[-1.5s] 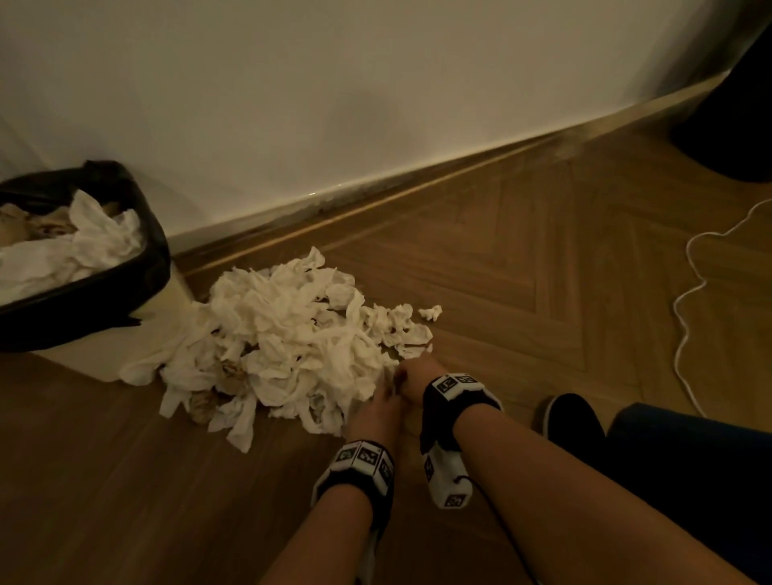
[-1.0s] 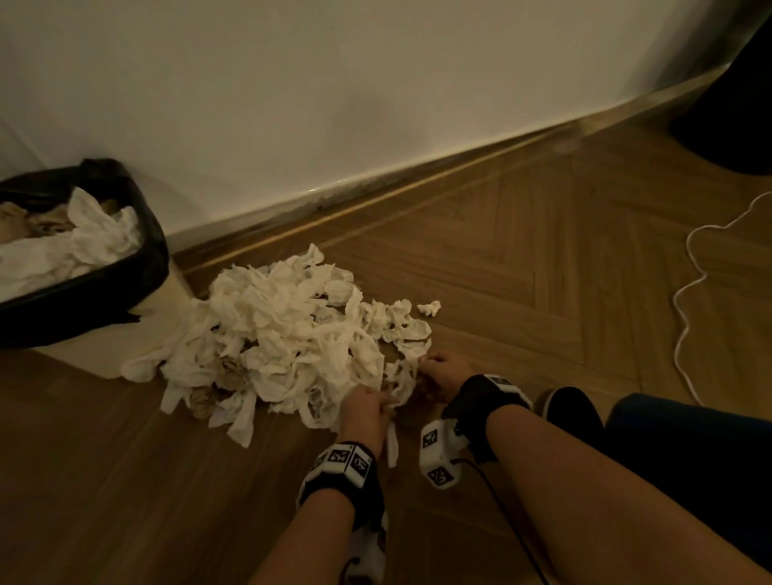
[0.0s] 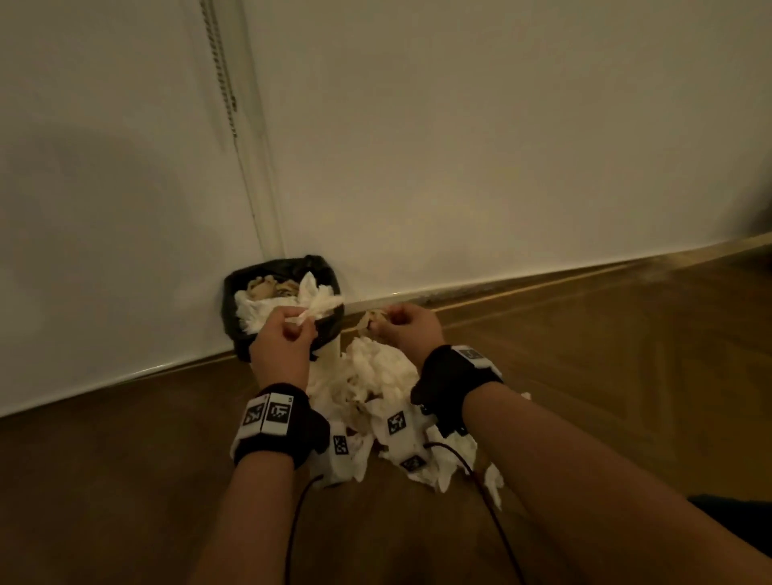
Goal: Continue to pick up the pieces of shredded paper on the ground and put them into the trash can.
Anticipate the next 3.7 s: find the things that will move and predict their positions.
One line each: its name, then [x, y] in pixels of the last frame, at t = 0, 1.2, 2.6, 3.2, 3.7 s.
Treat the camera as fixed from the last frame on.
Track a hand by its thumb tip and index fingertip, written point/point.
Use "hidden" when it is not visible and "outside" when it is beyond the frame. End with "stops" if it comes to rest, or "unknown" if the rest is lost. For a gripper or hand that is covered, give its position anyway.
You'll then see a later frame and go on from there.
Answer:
white paper strip: [316, 310] [299, 328] [299, 328] [299, 328] hidden
brownish paper scrap: [372, 322] [312, 303] hidden hidden hidden
crumpled white paper piece: hidden hidden [365, 436] [346, 378] [299, 314]
long white paper shred: hidden hidden [448, 423] [448, 374] [375, 311]
left hand: [310, 319]/[307, 320] [313, 328]/[314, 320] [366, 439]/[360, 420] [343, 380]/[344, 373] [292, 323]/[288, 309]
right hand: [373, 326]/[379, 318] [350, 307]/[334, 299] [447, 417]/[453, 417] [454, 381]/[451, 376] [404, 319]/[398, 312]

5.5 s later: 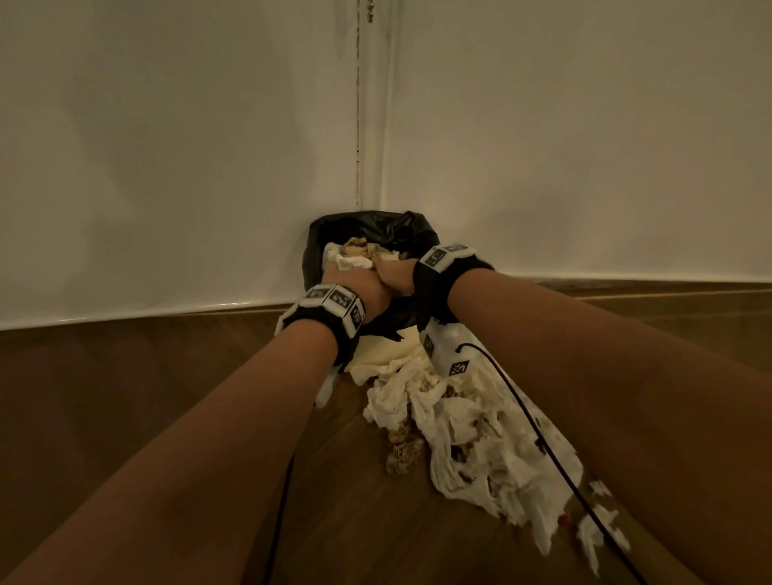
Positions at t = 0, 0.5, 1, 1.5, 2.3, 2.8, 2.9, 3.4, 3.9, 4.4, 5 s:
crumpled brown paper wad: [404, 452] [404, 452] [400, 450] [397, 448] [444, 445] [460, 406] [457, 390] [403, 272] [382, 288] [393, 278] [393, 278]
small paper scrap: hidden hidden hidden hidden [360, 413] [358, 379] [366, 360] [352, 255] hidden hidden hidden
left hand: [384, 287]/[372, 282] [386, 374]/[386, 356] [407, 422]/[412, 416] [383, 421]/[387, 418] [379, 423]/[367, 415] [370, 360]/[375, 380] [360, 325]/[382, 353] [344, 273]/[355, 250] [364, 291]/[355, 307] [350, 364]/[347, 342] [392, 436]/[397, 417]
right hand: [380, 263]/[385, 261] [437, 318]/[426, 308] [410, 458]/[410, 438] [395, 463]/[398, 434] [430, 461]/[429, 431] [466, 408]/[460, 402] [465, 392]/[465, 382] [412, 271]/[406, 257] [389, 317]/[390, 302] [408, 329]/[400, 290] [426, 475]/[422, 441]

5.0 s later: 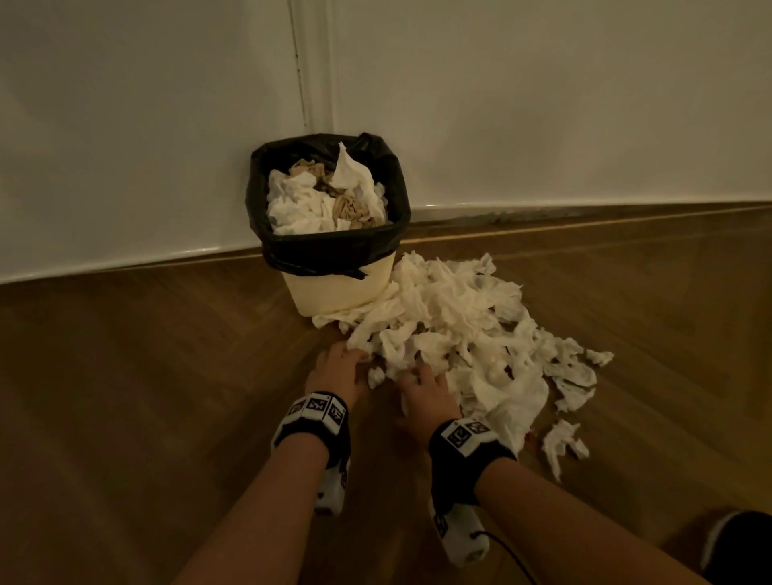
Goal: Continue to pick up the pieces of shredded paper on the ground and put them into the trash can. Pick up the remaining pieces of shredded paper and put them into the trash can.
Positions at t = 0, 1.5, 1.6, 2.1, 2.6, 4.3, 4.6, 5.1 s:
twisted white paper strip: [368, 332] [339, 340] [327, 348] [318, 322] [302, 218] [300, 197] [295, 184] hidden
small white paper clump: hidden [450, 427] [445, 413] [442, 367] [450, 324] hidden hidden hidden
left hand: [364, 375]/[370, 357] [327, 354]/[329, 339] [329, 359]/[327, 349] [333, 323]/[333, 303] [276, 194]/[325, 201] [331, 216]/[324, 221] [342, 212]/[328, 190] [516, 278]/[517, 279]
right hand: [400, 409]/[395, 378] [436, 381]/[424, 373] [439, 395]/[435, 375] [440, 375]/[441, 339] [450, 314]/[427, 293] [345, 219]/[351, 212] [392, 206]/[390, 200] [645, 271]/[617, 275]

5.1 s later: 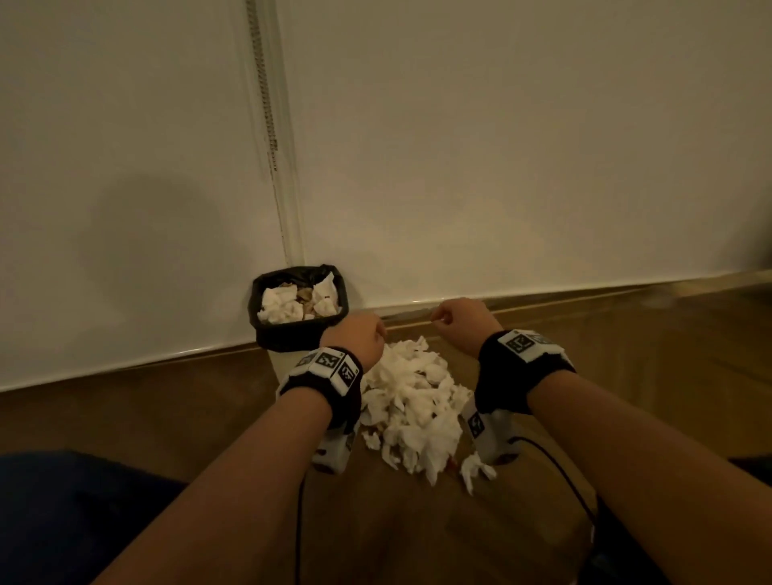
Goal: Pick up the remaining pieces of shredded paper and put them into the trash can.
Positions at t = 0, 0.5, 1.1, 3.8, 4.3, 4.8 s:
white paper wad: hidden hidden [424, 447] hidden hidden [372, 432]
ragged white paper scrap: [475, 470] [475, 470] [472, 468] [436, 410] [436, 421] [435, 423]
left hand: [378, 328]/[385, 331] [406, 399]/[411, 400] [443, 446]/[447, 430] unknown
right hand: [436, 320]/[433, 326] [495, 404]/[492, 409] [470, 457]/[476, 444] [436, 408]/[434, 391] [434, 419]/[432, 399] [437, 422]/[433, 404]

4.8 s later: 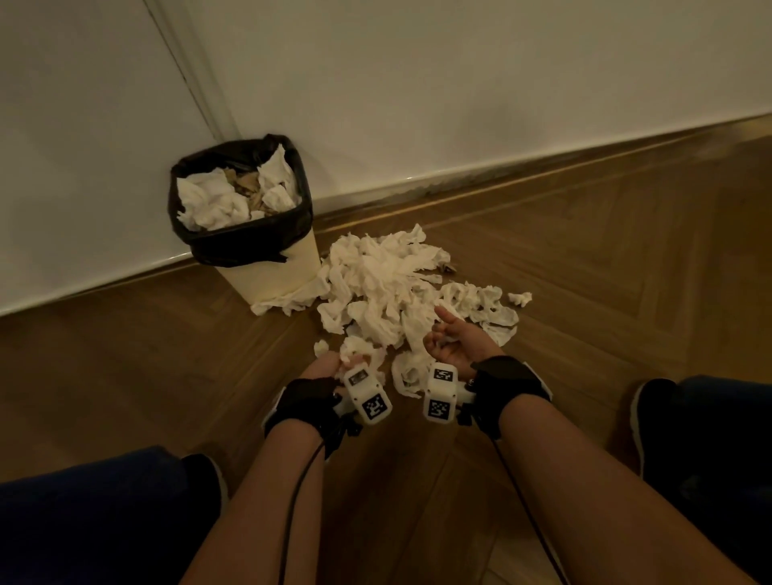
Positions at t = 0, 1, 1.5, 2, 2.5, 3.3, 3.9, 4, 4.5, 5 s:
white paper wad: [359, 353] [267, 310] [217, 256] [235, 178] hidden hidden hidden hidden hidden hidden
ragged white paper scrap: [437, 335] [400, 299] [319, 274] [269, 201] [256, 195] hidden hidden hidden hidden hidden
left hand: [353, 361]/[361, 363] [247, 283]/[279, 287] [209, 264]/[216, 246] [246, 179]/[232, 169] [252, 209]/[255, 221] [313, 313]/[310, 299] [377, 378]/[332, 325] [381, 379]/[337, 333] [357, 373]/[365, 341] [359, 374]/[361, 362]
right hand: [439, 335]/[433, 312] [406, 279]/[389, 282] [323, 271]/[314, 262] [282, 185]/[282, 185] [259, 207]/[264, 206] [361, 236]/[366, 226] [418, 342]/[415, 337] [410, 353]/[411, 344] [396, 380]/[394, 356] [413, 384]/[406, 373]

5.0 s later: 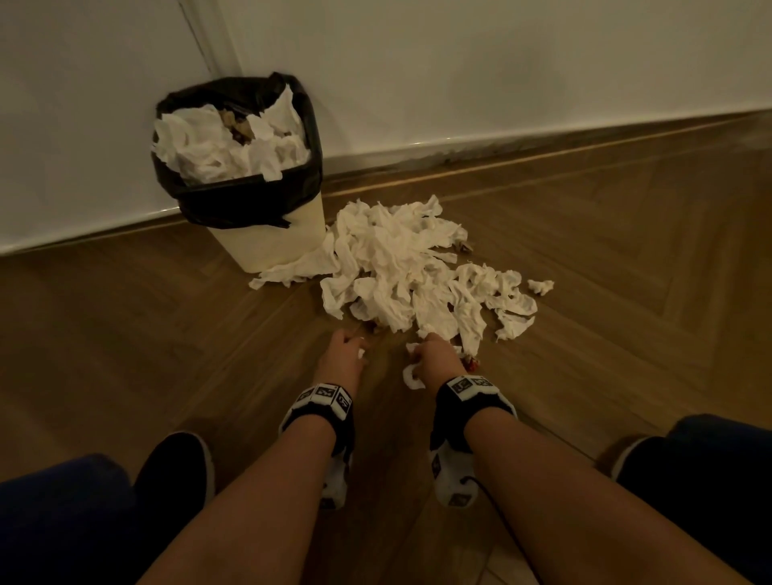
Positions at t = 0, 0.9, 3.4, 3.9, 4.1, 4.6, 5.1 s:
small white paper scrap: [361, 352] [331, 296] hidden hidden hidden hidden hidden
curled white paper shred: [414, 368] [421, 337] [238, 137] hidden hidden hidden hidden
left hand: [361, 355]/[364, 343] [329, 308]/[336, 294] [205, 162]/[199, 143] [241, 191]/[231, 175] [250, 193]/[247, 173] [194, 103]/[208, 110] [336, 222]/[355, 221]
right hand: [419, 370]/[412, 358] [408, 310]/[403, 303] [276, 157]/[281, 152] [227, 162]/[248, 151] [252, 172]/[272, 167] [265, 123]/[283, 143] [461, 199]/[461, 212]

